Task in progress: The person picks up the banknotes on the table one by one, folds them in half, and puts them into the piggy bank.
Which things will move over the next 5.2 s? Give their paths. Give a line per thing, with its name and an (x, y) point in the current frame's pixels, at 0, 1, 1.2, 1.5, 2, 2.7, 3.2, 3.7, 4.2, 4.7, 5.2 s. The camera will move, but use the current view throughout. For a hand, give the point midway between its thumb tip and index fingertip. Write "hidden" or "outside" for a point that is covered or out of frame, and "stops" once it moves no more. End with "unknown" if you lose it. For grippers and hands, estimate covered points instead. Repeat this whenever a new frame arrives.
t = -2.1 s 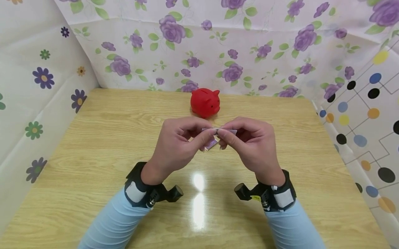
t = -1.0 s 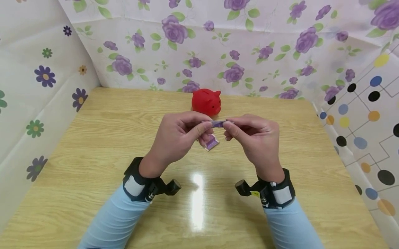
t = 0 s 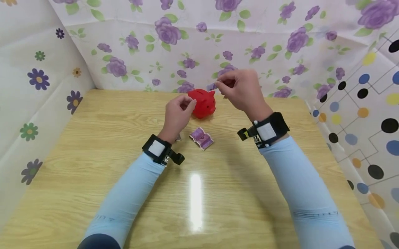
purple banknote: (213, 86) (211, 82) (209, 83) (207, 85) (203, 88) (202, 90) (201, 90) hidden hidden hidden hidden
red piggy bank: (202, 103) (205, 103) (204, 102) (203, 103) (200, 103) (198, 103) (197, 102) (196, 103) (193, 103) (195, 102) (193, 99)
left hand: (193, 102) (200, 96) (200, 96) (198, 97) (196, 97) (195, 97) (195, 97) (195, 98) (194, 97) (191, 94) (201, 125)
right hand: (213, 85) (210, 79) (208, 81) (206, 81) (204, 86) (203, 87) (202, 88) (194, 90) (196, 97) (206, 95) (206, 128)

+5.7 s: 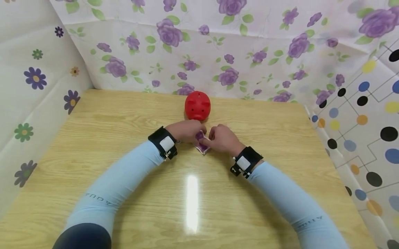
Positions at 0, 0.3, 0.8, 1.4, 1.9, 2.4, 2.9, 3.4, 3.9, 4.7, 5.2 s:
purple banknote: (201, 141) (201, 142) (205, 138) (208, 119) (212, 123) (212, 123) (212, 115) (215, 116) (214, 118) (211, 139) (211, 120)
left hand: (200, 140) (198, 141) (193, 137) (190, 121) (188, 124) (188, 123) (193, 114) (193, 110) (194, 115) (201, 122) (202, 123)
right hand: (203, 141) (203, 143) (206, 135) (219, 121) (229, 124) (230, 125) (231, 118) (232, 113) (227, 124) (215, 132) (218, 118)

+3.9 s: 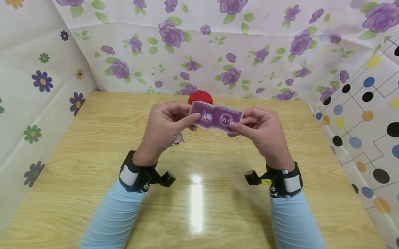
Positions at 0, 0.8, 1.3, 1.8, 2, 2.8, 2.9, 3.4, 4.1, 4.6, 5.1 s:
purple banknote: (216, 117) (214, 138) (213, 119) (213, 121) (215, 121) (218, 137) (216, 136) stops
left hand: (196, 114) (203, 121) (204, 121) (203, 121) (202, 121) (202, 127) (201, 127) (206, 126) (210, 132) stops
right hand: (229, 122) (217, 131) (220, 117) (219, 120) (221, 120) (230, 125) (230, 125) (220, 126) (214, 133) (216, 131) (219, 129)

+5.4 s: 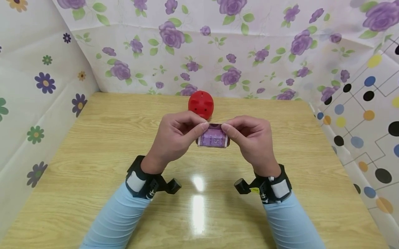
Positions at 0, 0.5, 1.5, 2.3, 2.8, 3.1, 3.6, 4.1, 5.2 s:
purple banknote: (213, 136) (216, 139) (218, 141) (218, 143) (216, 140) (217, 137) (215, 134) (217, 126) (218, 124)
left hand: (205, 127) (210, 127) (214, 134) (211, 135) (209, 132) (207, 129) (204, 126) (202, 118) (204, 124)
right hand: (221, 127) (220, 130) (218, 136) (215, 135) (217, 132) (220, 129) (220, 124) (229, 120) (227, 123)

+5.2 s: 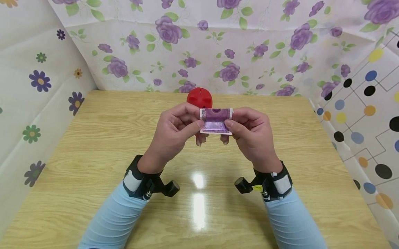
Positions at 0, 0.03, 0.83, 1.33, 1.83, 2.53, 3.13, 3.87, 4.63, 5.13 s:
purple banknote: (216, 121) (216, 122) (212, 131) (213, 131) (214, 135) (213, 133) (212, 130) (217, 119) (216, 126) (217, 128)
left hand: (201, 121) (201, 121) (200, 125) (207, 129) (210, 132) (207, 131) (203, 127) (214, 127) (207, 127) (210, 130)
right hand: (224, 120) (224, 121) (219, 130) (215, 128) (212, 133) (216, 131) (217, 128) (215, 132) (218, 126) (213, 130)

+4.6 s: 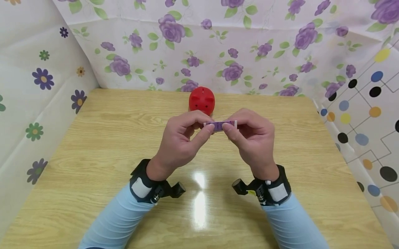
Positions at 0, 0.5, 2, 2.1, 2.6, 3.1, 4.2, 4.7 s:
purple banknote: (219, 126) (220, 128) (216, 127) (216, 126) (216, 119) (215, 118) (219, 128) (218, 127)

